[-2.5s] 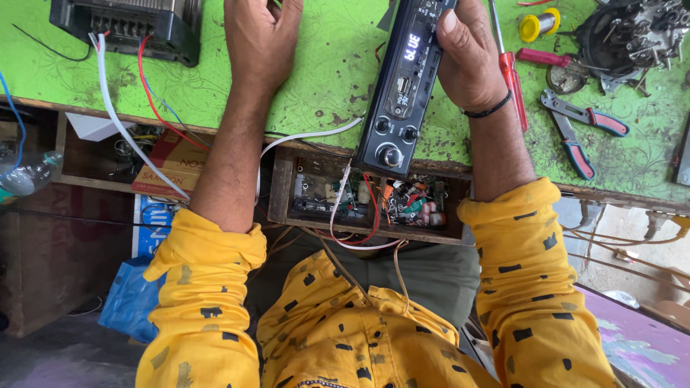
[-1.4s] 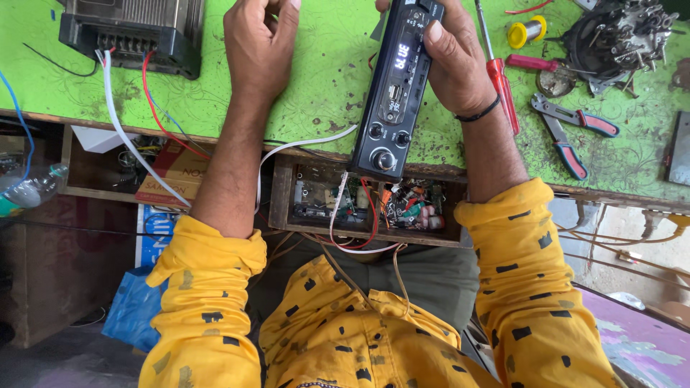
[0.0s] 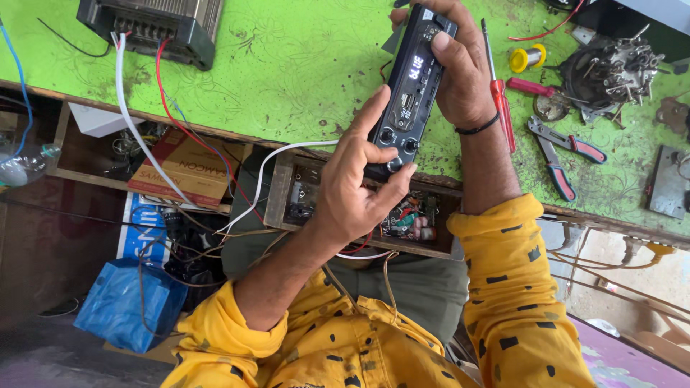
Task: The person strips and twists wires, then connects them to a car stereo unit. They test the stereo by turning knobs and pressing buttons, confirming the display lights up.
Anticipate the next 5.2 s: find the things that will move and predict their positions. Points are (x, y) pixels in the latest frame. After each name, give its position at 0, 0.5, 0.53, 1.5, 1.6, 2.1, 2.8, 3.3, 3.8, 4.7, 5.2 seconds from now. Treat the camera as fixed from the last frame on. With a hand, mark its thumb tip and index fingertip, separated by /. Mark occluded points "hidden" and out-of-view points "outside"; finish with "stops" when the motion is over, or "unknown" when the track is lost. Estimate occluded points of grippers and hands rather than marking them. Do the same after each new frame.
left hand: (410, 168)/(387, 157) (408, 159)/(384, 151) (409, 160)/(385, 151) (410, 160)/(385, 152) (410, 160)/(384, 153) (407, 165)/(391, 149) (408, 163)/(387, 150) (406, 164)/(390, 149) (418, 155)/(412, 132) (395, 144)/(385, 127) (388, 137)/(394, 138)

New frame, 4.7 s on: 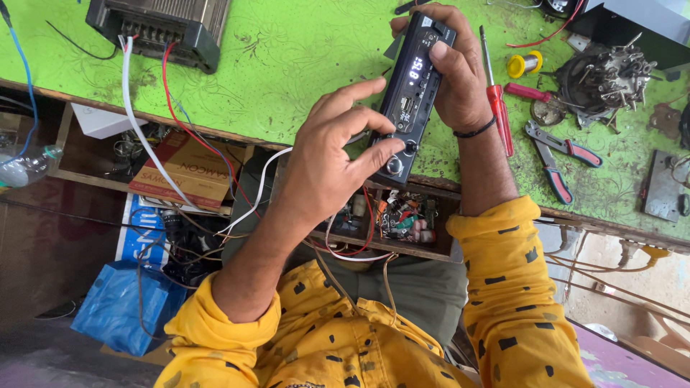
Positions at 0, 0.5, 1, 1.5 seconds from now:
left hand: (396, 146)/(386, 129) (389, 139)/(395, 141) (394, 151)/(388, 136) (407, 188)/(393, 157)

